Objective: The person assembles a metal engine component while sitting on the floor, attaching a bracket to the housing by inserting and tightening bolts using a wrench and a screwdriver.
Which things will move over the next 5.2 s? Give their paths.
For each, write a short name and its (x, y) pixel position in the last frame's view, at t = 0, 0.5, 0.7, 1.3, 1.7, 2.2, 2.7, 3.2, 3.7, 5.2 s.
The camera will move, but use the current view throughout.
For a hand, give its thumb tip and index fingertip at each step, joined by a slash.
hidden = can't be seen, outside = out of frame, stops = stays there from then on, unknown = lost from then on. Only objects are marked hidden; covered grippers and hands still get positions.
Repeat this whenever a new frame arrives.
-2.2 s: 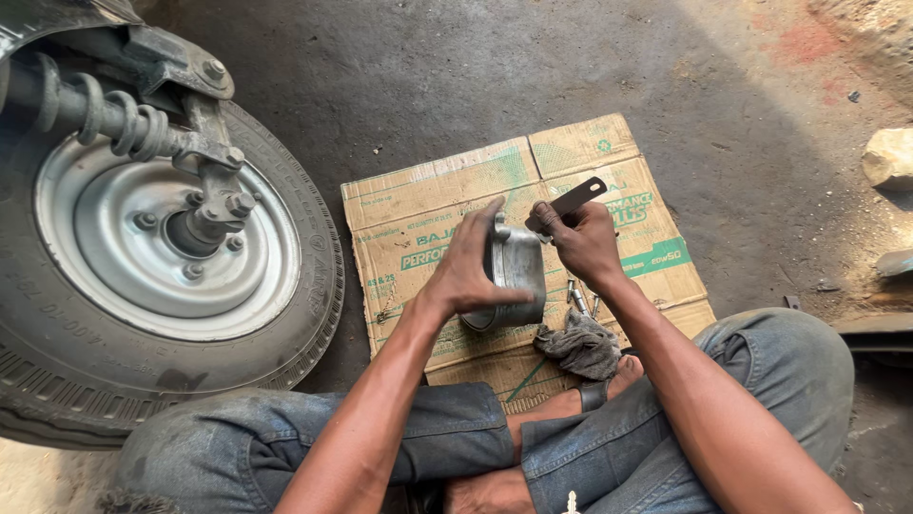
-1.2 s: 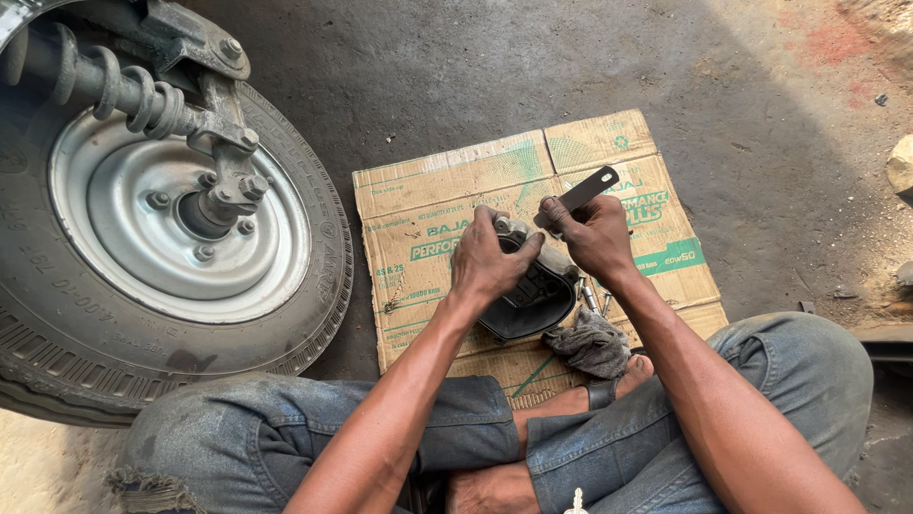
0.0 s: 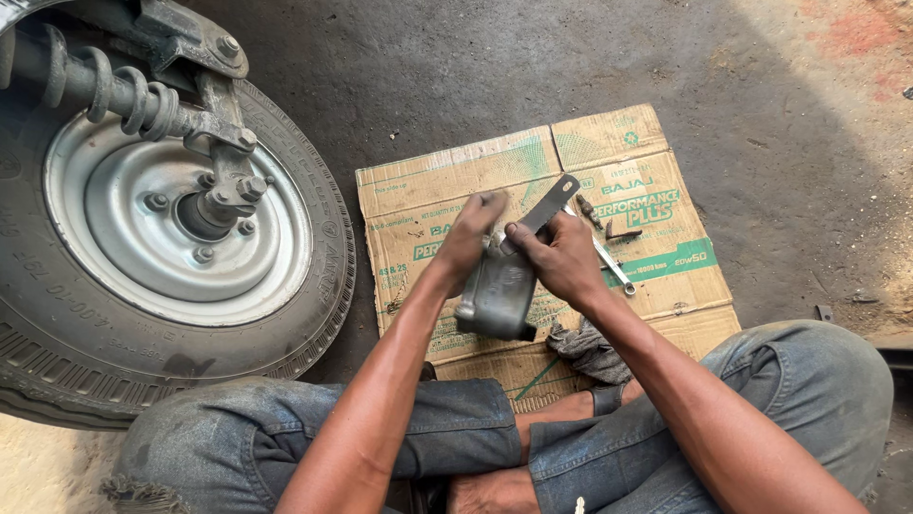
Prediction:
flat dark metal blade with hole: (548, 207) (542, 186) (539, 192) stops
left hand: (505, 194)/(504, 207) (503, 208)/(496, 254) (500, 208)/(494, 251) (505, 211)/(497, 251) (504, 210)/(496, 250) (502, 211)/(491, 251) (506, 209)/(497, 249) (507, 210)/(496, 253) (505, 211)/(494, 251) (510, 214)/(509, 252)
right hand: (511, 228)/(519, 238) (519, 210)/(526, 222) (514, 217)/(522, 235) (522, 213)/(533, 241) (517, 214)/(531, 238) (518, 217)/(524, 232) (522, 215)/(528, 236) (520, 220)/(530, 241) (520, 219)/(528, 237) (525, 213)/(524, 237)

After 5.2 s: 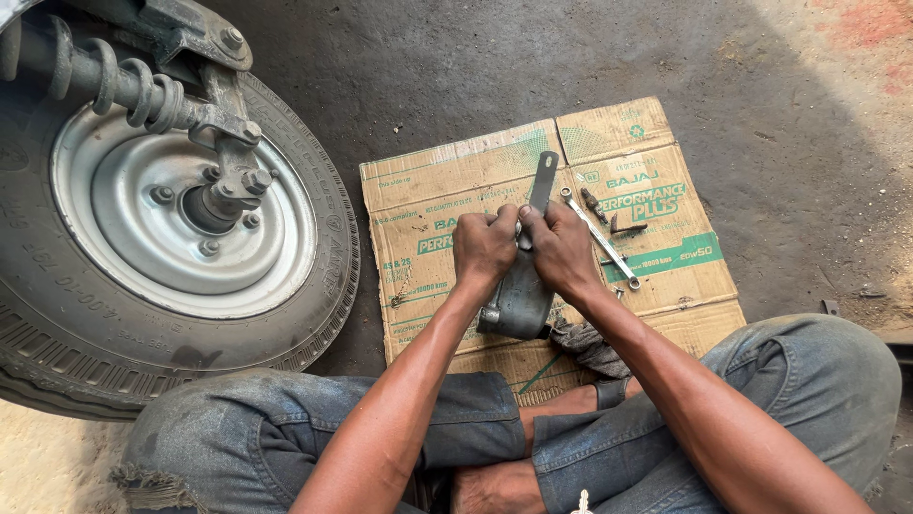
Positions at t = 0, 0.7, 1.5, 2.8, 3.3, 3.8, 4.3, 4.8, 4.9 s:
grey metal engine cover: (516, 290) (515, 288) (516, 286) (501, 263) (506, 247) (506, 244) stops
flat dark metal blade with hole: (542, 187) (550, 178) (539, 189) (541, 222) (512, 278) (512, 276) (510, 277) (511, 264) (516, 282)
left hand: (513, 207)/(512, 246) (511, 209)/(511, 250) (504, 206)/(501, 246) (461, 188)/(478, 208) (469, 193)/(473, 222) (464, 194)/(471, 220) (466, 194)/(471, 225) (470, 194)/(472, 231) (463, 194)/(467, 224)
right hand: (528, 206)/(526, 231) (530, 197)/(532, 222) (521, 213)/(528, 232) (514, 232)/(513, 222) (506, 275)/(491, 254) (507, 275)/(490, 247) (506, 272)/(492, 242) (507, 271)/(496, 242) (506, 282)/(497, 259)

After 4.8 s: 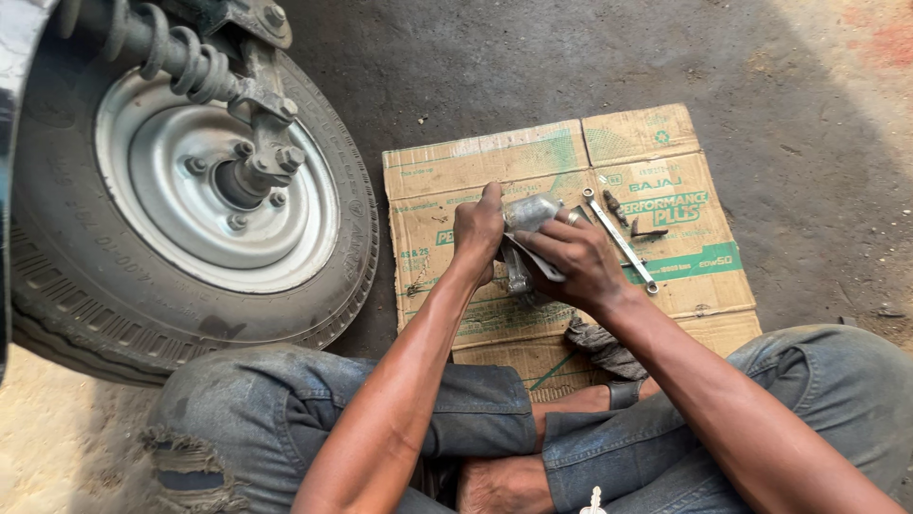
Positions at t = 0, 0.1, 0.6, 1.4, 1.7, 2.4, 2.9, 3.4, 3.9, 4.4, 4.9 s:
grey metal engine cover: (529, 240) (529, 235) (529, 237) (530, 252) (529, 248) (527, 253) (526, 254) (517, 255) (513, 244) (522, 241) (527, 250)
flat dark metal blade with hole: (535, 258) (539, 276) (539, 256) (541, 223) (550, 227) (538, 230) (532, 233) (571, 207) (559, 223) (587, 203) (584, 207)
left hand: (495, 189)/(495, 225) (489, 188)/(491, 218) (492, 189)/(493, 220) (498, 190)/(502, 229) (488, 188)/(494, 226) (493, 188)/(494, 229) (493, 192)/(494, 226) (474, 192)/(470, 217) (454, 196)/(458, 219) (477, 186)/(453, 181) (529, 289)/(548, 209)
right hand: (530, 265)/(521, 236) (528, 276)/(522, 252) (513, 251)/(517, 242) (512, 230)/(526, 237) (525, 238)/(530, 240) (519, 249)/(531, 242) (518, 257)/(526, 247) (537, 224)/(535, 231) (536, 245)/(541, 238) (562, 221)/(565, 218) (556, 227)/(560, 224)

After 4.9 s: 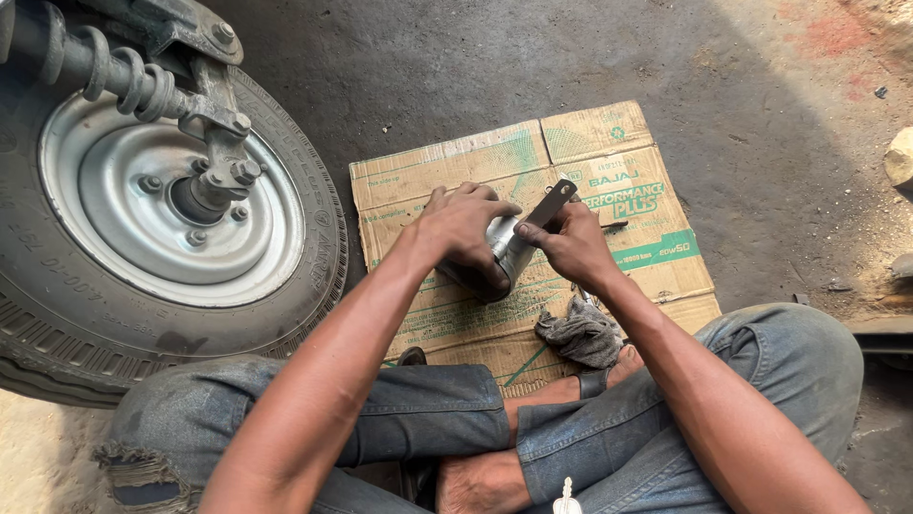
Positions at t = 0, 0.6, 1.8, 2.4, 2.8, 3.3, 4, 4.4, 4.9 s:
grey metal engine cover: (495, 253) (494, 253) (499, 257) (498, 254) (503, 256) (495, 267) (499, 273) (501, 269) (491, 263)
flat dark metal blade with hole: (548, 208) (551, 212) (554, 215) (552, 210) (556, 210) (551, 225) (559, 226) (551, 223) (587, 206)
left hand: (497, 290)/(514, 212) (500, 290)/(510, 217) (504, 292)/(512, 219) (509, 287)/(515, 212) (513, 287)/(513, 212) (512, 304)/(511, 225) (514, 310)/(512, 226) (517, 307)/(515, 224) (498, 249)/(466, 185)
right hand: (522, 229)/(527, 226) (522, 229)/(527, 230) (525, 235)/(529, 241) (527, 232)/(534, 235) (532, 227)/(536, 224) (528, 245)/(533, 247) (534, 245)/(534, 249) (527, 245)/(530, 253) (555, 212)/(548, 228)

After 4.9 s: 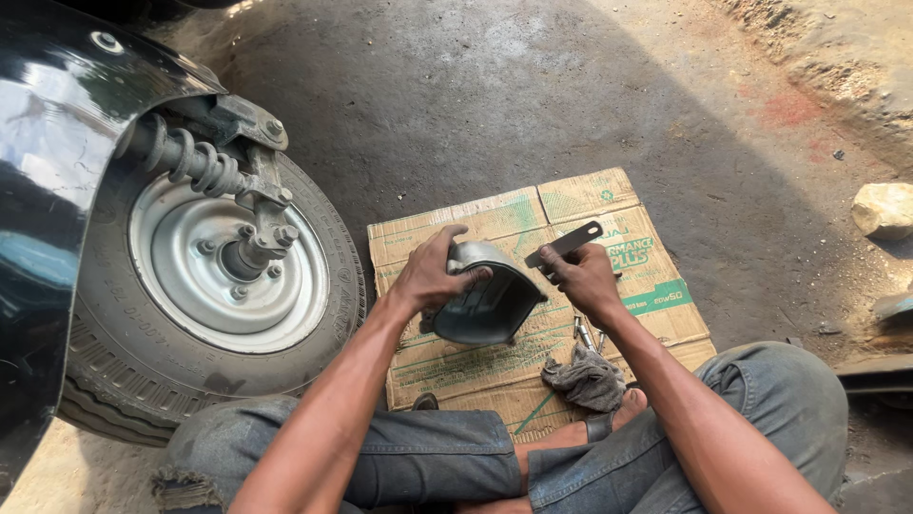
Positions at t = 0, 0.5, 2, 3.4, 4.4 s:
grey metal engine cover: (486, 294) (498, 278) (483, 267) (487, 294) (496, 296)
flat dark metal blade with hole: (568, 243) (560, 247) (580, 227) (549, 238) (528, 235)
left hand: (492, 281)/(464, 228) (502, 319)/(482, 243) (432, 266)/(447, 283) (441, 279)/(459, 312) (468, 248)/(466, 294)
right hand: (541, 248)/(536, 262) (536, 259)/(530, 270) (553, 241)/(553, 253) (521, 250)/(521, 267) (508, 261)/(505, 267)

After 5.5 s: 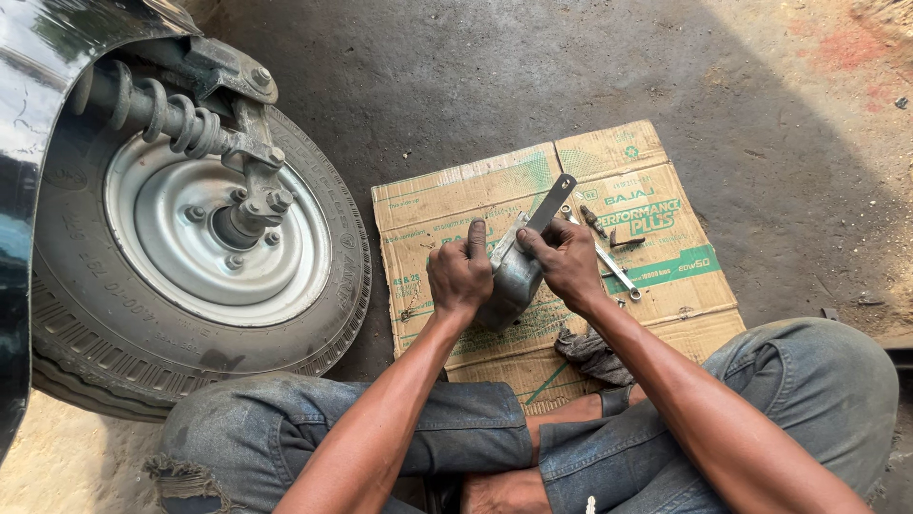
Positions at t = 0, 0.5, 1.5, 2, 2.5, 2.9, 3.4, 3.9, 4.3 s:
grey metal engine cover: (511, 277) (510, 274) (506, 279) (501, 286) (501, 285) (497, 285) (492, 247) stops
flat dark metal blade with hole: (549, 207) (539, 213) (558, 206) (522, 242) (512, 236) (507, 240) (532, 225) (514, 236) (517, 242)
left hand: (479, 221)/(478, 273) (476, 221)/(476, 274) (473, 201)/(476, 253) (501, 218)/(494, 237) (492, 211)/(502, 244) (492, 218)/(494, 252) (441, 212)/(474, 237) (458, 208)/(483, 240) (450, 209)/(475, 240)
right hand: (523, 233)/(522, 238) (517, 243)/(515, 247) (527, 223)/(524, 227) (504, 267)/(498, 266) (500, 268)/(499, 268) (497, 272)/(496, 276) (508, 249)/(515, 247) (496, 251)/(507, 253) (498, 257)/(501, 253)

